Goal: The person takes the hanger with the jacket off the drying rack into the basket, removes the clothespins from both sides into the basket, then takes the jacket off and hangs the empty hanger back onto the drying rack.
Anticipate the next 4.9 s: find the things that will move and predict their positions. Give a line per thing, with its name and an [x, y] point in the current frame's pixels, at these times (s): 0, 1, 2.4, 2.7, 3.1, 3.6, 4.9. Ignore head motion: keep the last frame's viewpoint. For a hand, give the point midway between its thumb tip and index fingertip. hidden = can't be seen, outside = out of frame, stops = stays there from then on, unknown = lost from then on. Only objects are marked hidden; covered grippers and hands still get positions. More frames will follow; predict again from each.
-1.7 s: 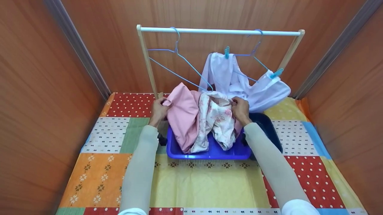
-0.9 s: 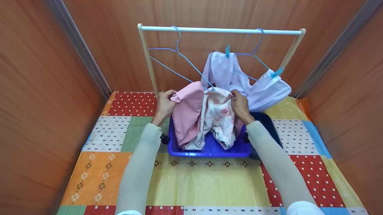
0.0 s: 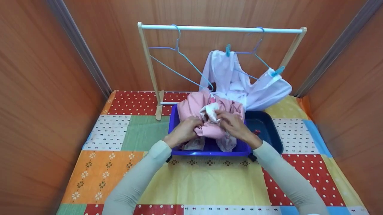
left hand: [199, 130] [196, 136] [189, 102] [190, 103] [187, 106] [185, 102] [192, 129]
right hand: [216, 121] [212, 138] [217, 101] [215, 102] [215, 105] [217, 103] [216, 112]

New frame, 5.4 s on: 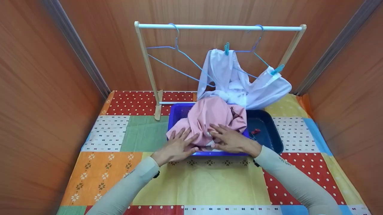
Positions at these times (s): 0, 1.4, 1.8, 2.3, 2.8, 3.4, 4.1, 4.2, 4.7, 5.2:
pink jacket with floral lining: [209, 121] [209, 124] [207, 125] [208, 125] [208, 125] [205, 128] [209, 130] stops
left hand: [196, 141] [189, 128] [190, 110] [194, 103] [197, 106] [197, 109] [203, 137] [202, 140] [200, 145] [198, 148]
right hand: [207, 138] [215, 133] [217, 111] [215, 100] [214, 102] [211, 112] [205, 136] [207, 136] [205, 140] [204, 141]

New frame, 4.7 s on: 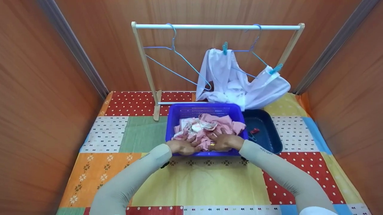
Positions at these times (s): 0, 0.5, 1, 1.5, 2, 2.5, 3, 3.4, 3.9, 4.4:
left hand: [199, 145] [197, 149] [197, 137] [185, 130] [170, 128] [167, 131] stops
right hand: [204, 140] [203, 141] [206, 136] [218, 124] [236, 107] [254, 96] [271, 85] [280, 80] [279, 76] [273, 76]

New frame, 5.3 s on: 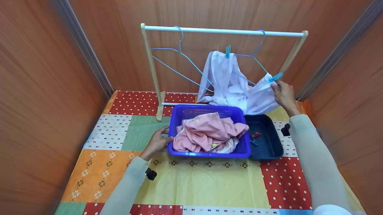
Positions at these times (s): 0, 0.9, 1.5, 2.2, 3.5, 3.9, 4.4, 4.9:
white jacket: [238, 87] [236, 84] [235, 82] [233, 88] [230, 96] [230, 96] [230, 98] [227, 98]
blue wire hanger: [253, 58] [253, 52] [258, 48] [257, 61] [240, 85] [233, 92] [225, 97] [217, 99]
teal clothespin: [275, 78] [277, 73] [281, 73] [281, 87] [266, 105] [261, 109] [254, 111] [249, 111]
teal clothespin: [228, 51] [228, 46] [232, 40] [232, 51] [218, 77] [212, 86] [205, 92] [198, 95]
right hand: [270, 83] [272, 78] [274, 79] [275, 92] [263, 110] [259, 113] [253, 114] [248, 114]

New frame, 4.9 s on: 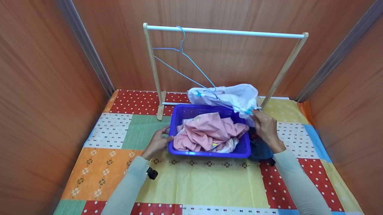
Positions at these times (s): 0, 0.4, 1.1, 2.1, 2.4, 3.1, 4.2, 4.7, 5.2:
white jacket: [227, 98] [223, 97] [215, 97] [203, 105] [204, 108] [205, 113] [207, 114] stops
blue wire hanger: [217, 99] [213, 97] [207, 98] [205, 99] [209, 99] [209, 107] [209, 112] stops
teal clothespin: [250, 111] [247, 109] [241, 109] [241, 108] [241, 110] [237, 116] [236, 120] stops
teal clothespin: [199, 94] [194, 93] [183, 95] [172, 97] [178, 99] [182, 109] [182, 114] stops
left hand: [169, 131] [169, 131] [169, 131] [170, 132] [169, 132] [169, 132] [159, 127] [173, 115] [174, 117]
right hand: [248, 114] [246, 112] [241, 112] [237, 113] [238, 116] [238, 124] [235, 128] stops

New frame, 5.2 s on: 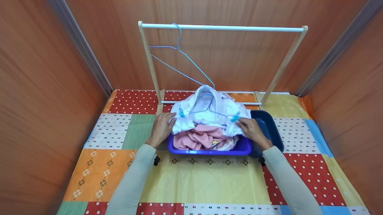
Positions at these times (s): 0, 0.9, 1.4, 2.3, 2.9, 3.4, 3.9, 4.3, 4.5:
teal clothespin: [236, 117] [236, 118] [237, 117] [235, 119] [236, 118] [242, 114] [256, 109] [266, 111] [266, 112]
right hand: [234, 125] [234, 124] [236, 115] [236, 117] [237, 116] [244, 113] [255, 107] [263, 109] [264, 111]

